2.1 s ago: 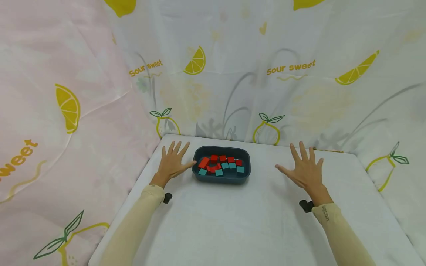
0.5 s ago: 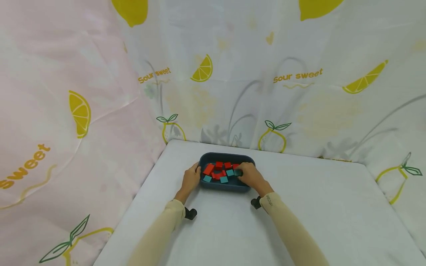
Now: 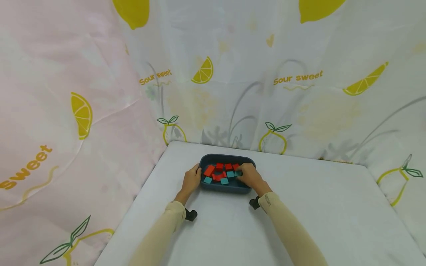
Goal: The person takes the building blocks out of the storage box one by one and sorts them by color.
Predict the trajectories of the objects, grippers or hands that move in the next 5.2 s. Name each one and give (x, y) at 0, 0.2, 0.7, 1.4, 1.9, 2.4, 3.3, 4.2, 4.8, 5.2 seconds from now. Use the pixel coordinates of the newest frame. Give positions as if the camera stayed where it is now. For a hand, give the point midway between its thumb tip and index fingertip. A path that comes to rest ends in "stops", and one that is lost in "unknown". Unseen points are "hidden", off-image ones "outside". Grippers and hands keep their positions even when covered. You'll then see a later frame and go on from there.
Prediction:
teal cube block: (238, 174) (238, 172) (250, 163) (272, 169) (272, 175) (271, 179) hidden (272, 179) stops
teal cube block: (246, 179) (246, 179) (246, 179) (246, 179) (246, 179) (246, 179) (246, 179) (244, 180) (244, 177) (249, 169)
right hand: (232, 175) (233, 173) (245, 164) (268, 169) (269, 175) (269, 178) (249, 167) (238, 182) (241, 179) (246, 168)

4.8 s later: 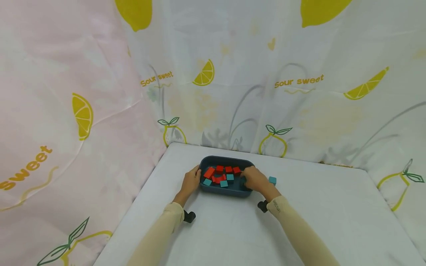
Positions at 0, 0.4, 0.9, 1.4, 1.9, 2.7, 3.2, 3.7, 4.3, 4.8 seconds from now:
teal cube block: (244, 180) (249, 171) (270, 170) (279, 180) (279, 180) (277, 183) stops
right hand: (241, 181) (246, 171) (267, 170) (277, 181) (276, 180) (273, 180) (242, 170) (228, 177) stops

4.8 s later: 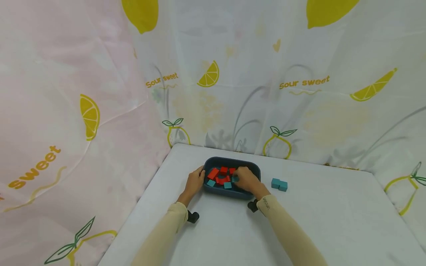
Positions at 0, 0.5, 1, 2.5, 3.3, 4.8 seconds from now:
teal cube block: (235, 179) (241, 174) (262, 170) (292, 185) stops
right hand: (230, 181) (236, 176) (257, 172) (288, 188) (283, 186) (224, 185)

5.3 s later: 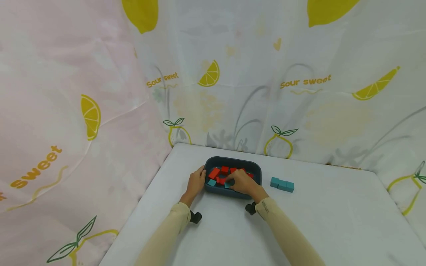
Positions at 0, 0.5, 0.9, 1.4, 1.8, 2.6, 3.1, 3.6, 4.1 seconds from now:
teal cube block: (228, 185) (228, 184) (230, 182) (238, 177) (252, 173) (274, 172) (292, 178) (299, 185) (298, 187)
right hand: (223, 186) (224, 185) (225, 183) (235, 178) (248, 174) (272, 172) (290, 179) (296, 185) (295, 187)

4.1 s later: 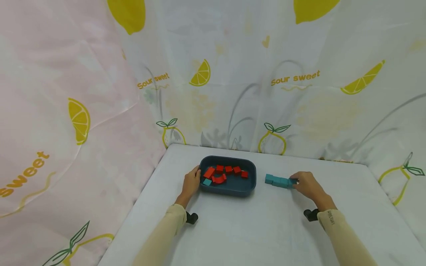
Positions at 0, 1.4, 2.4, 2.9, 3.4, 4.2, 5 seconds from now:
right hand: (289, 183) (275, 180) (273, 180) (286, 184) (285, 183) (220, 171) (201, 184)

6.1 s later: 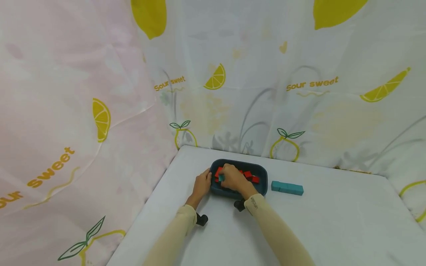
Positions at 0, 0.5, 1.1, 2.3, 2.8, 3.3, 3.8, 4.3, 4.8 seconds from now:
teal cube block: (222, 178) (237, 173) (272, 167) (310, 187) (308, 189) stops
right hand: (217, 181) (232, 174) (267, 167) (306, 190) (304, 192) (303, 191) (287, 175) (260, 170) (242, 172)

